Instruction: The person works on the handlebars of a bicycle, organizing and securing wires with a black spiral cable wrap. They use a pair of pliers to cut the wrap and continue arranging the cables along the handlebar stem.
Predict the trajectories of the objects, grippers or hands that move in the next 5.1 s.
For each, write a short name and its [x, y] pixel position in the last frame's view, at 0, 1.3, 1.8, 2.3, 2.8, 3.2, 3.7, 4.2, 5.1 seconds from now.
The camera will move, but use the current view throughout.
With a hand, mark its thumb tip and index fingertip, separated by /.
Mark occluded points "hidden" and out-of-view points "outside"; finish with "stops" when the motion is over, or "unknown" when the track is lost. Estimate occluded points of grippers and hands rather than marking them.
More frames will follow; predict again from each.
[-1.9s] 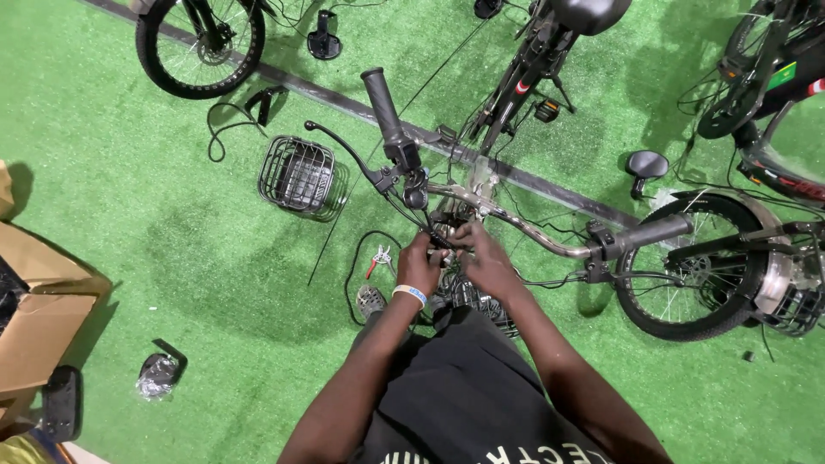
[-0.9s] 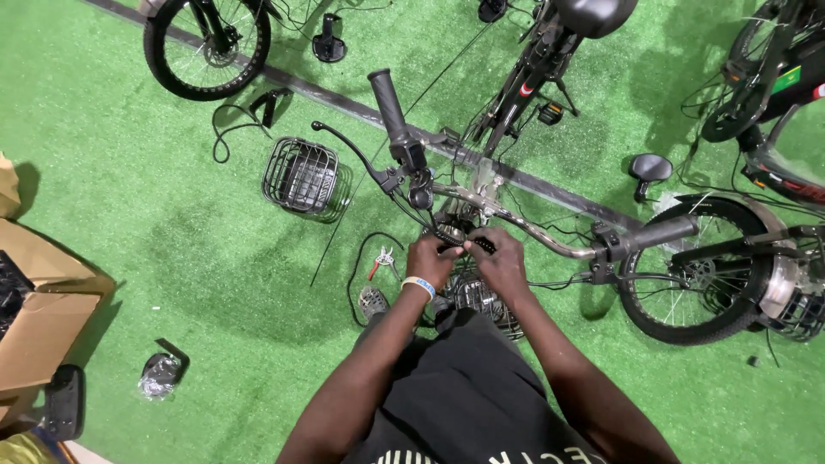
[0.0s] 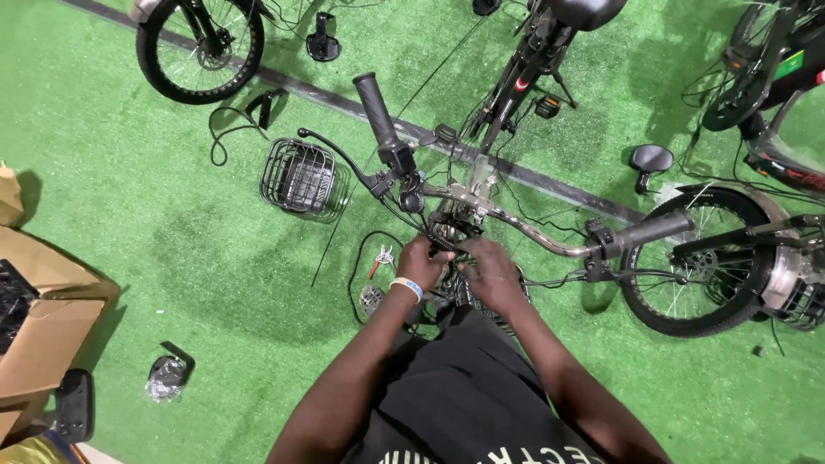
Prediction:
left hand: [449, 256]/[438, 254] [448, 252]/[450, 229] [441, 260]/[434, 255] [441, 280]/[450, 276] [452, 258]/[453, 243] [447, 258]/[443, 249] [443, 254]/[433, 249] [457, 259]/[457, 258] [452, 254]/[454, 243]
right hand: [461, 266]/[460, 245] [457, 238]/[451, 235] [463, 260]/[455, 239] [453, 264]/[449, 265] [458, 249]/[454, 244] [458, 240]/[466, 230] [456, 246]/[451, 245] [469, 259]/[467, 255] [459, 251]/[457, 246]

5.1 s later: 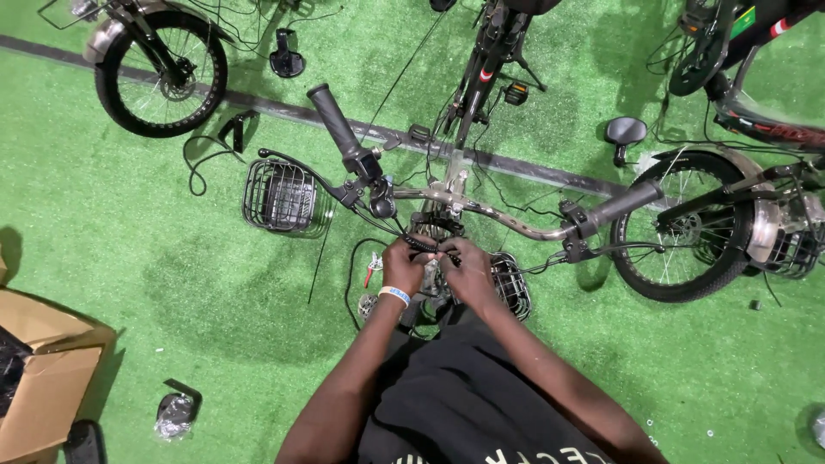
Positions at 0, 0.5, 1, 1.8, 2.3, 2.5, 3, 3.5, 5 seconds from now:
left hand: [433, 257]/[434, 246] [436, 258]/[432, 249] [427, 258]/[428, 248] [428, 258]/[425, 252] [417, 256]/[417, 254] [419, 239]/[420, 238] [435, 255]/[430, 244] [433, 258]/[433, 247] [430, 257]/[427, 252]
right hand: [438, 254]/[436, 248] [433, 258]/[433, 265] [452, 246]/[438, 236] [434, 249]/[434, 242] [442, 241]/[439, 240] [435, 242]/[435, 240] [445, 238]/[455, 241] [452, 237]/[449, 231] [435, 269]/[436, 262]

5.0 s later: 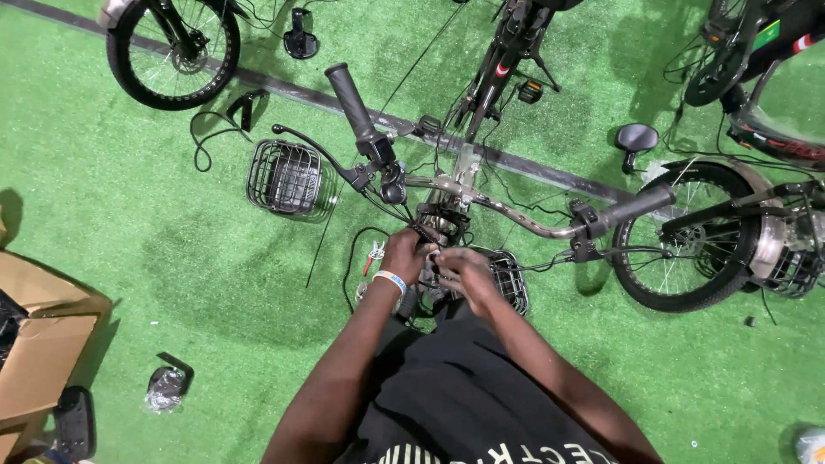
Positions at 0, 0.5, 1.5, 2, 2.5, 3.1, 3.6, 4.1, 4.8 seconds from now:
left hand: [436, 247]/[434, 242] [433, 255]/[432, 243] [416, 251]/[419, 248] [419, 258]/[429, 254] [435, 259]/[426, 251] [439, 247]/[435, 241] [437, 250]/[434, 241] [428, 252]/[425, 244] [421, 259]/[419, 255]
right hand: [441, 259]/[442, 253] [447, 253]/[440, 243] [441, 256]/[441, 254] [436, 255]/[435, 252] [440, 249]/[441, 247] [446, 236]/[452, 220] [494, 221]/[490, 217] [484, 238]/[481, 226] [443, 252]/[442, 245]

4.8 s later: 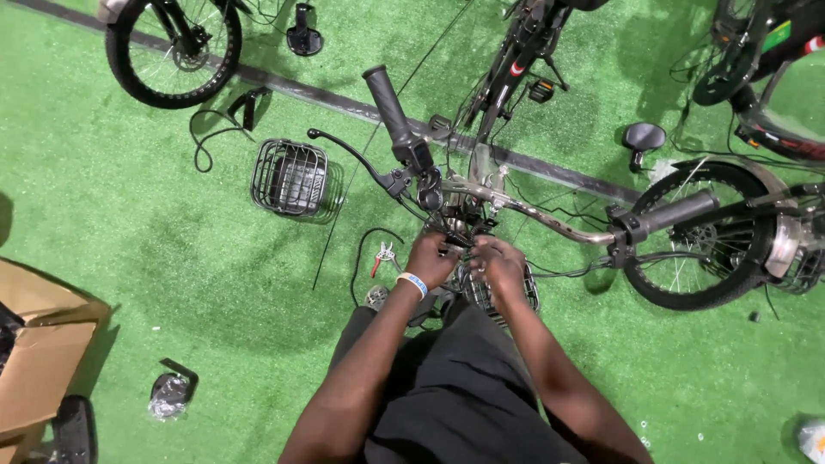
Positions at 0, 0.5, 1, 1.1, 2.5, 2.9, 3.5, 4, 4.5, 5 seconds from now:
short black spiral cable wrap: [456, 241] [451, 230] [470, 231] [466, 236] [466, 219] [470, 217] [475, 213] [470, 214] [443, 243] [455, 228]
left hand: [453, 254]/[450, 250] [454, 247]/[462, 239] [484, 246]/[488, 232] [488, 246]/[484, 236] [494, 210]/[481, 206] [501, 210]/[490, 207] [496, 214]/[489, 204] [486, 217]/[491, 210] [429, 256]/[436, 246] [421, 228]/[427, 223]
right hand: [481, 247]/[477, 240] [452, 267]/[465, 238] [479, 245]/[488, 240] [484, 248]/[498, 244] [470, 229]/[475, 228] [474, 238]/[470, 231] [506, 216]/[510, 197] [488, 237]/[496, 202] [485, 275]/[497, 256] [436, 244]/[436, 236]

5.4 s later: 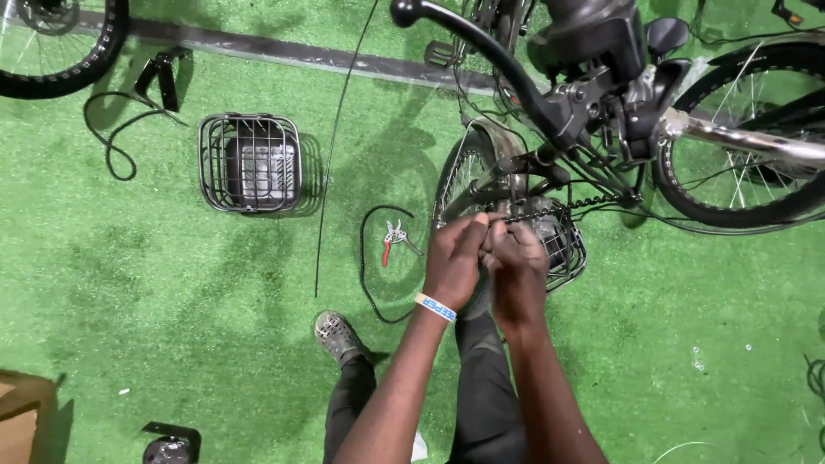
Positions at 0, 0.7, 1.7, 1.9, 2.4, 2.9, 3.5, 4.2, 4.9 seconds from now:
red-handled cutting pliers: [394, 237] [394, 237] [401, 246] [397, 245] [426, 255] [555, 336] [635, 314] [595, 264] [584, 250]
short black spiral cable wrap: [541, 213] hidden hidden hidden hidden hidden [557, 227] [557, 211] [529, 210]
left hand: [477, 215]/[486, 249] [393, 291]/[388, 281] [385, 233]/[387, 253] [371, 233]/[379, 237] [404, 291]/[420, 289] [568, 377]/[575, 368] [576, 243]/[552, 240] [568, 209]/[554, 200] [560, 196]/[553, 195]
right hand: [504, 223]/[495, 222] [427, 262]/[435, 262] [422, 255]/[426, 246] [429, 249]/[434, 241] [446, 284]/[436, 284] [583, 344]/[540, 318] [672, 350]/[636, 331] [651, 304]/[631, 264] [623, 283]/[618, 256]

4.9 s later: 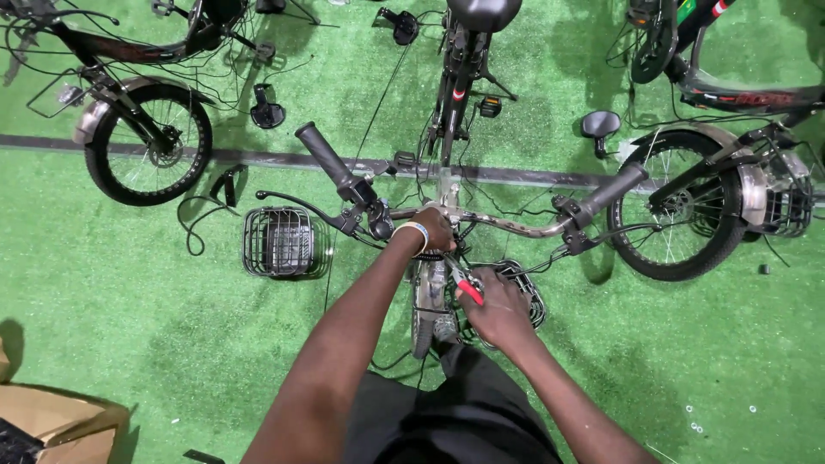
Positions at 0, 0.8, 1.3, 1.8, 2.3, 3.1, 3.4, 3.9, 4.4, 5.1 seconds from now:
red-handled cutting pliers: [462, 280] [458, 275] [481, 335] [406, 365] [395, 401] [398, 375] [399, 362] [379, 333] [388, 330] [371, 343]
short black spiral cable wrap: [432, 255] [429, 257] [441, 271] [418, 319] [378, 398] [414, 368] [413, 335] [395, 318] [406, 330] [410, 361]
left hand: [452, 243]/[451, 244] [449, 235]/[441, 236] [426, 294]/[432, 287] [394, 334]/[403, 333] [395, 420]/[395, 405] [396, 367]/[393, 362] [388, 357]/[393, 357] [369, 339]/[372, 338] [382, 344]/[386, 349] [360, 349]/[362, 358]
right hand: [464, 295]/[472, 280] [457, 286]/[462, 273] [472, 352]/[494, 326] [392, 371]/[393, 361] [424, 385]/[416, 389] [420, 367]/[419, 369] [395, 339]/[403, 351] [379, 328]/[385, 326] [393, 332]/[395, 331] [395, 361]/[409, 354]

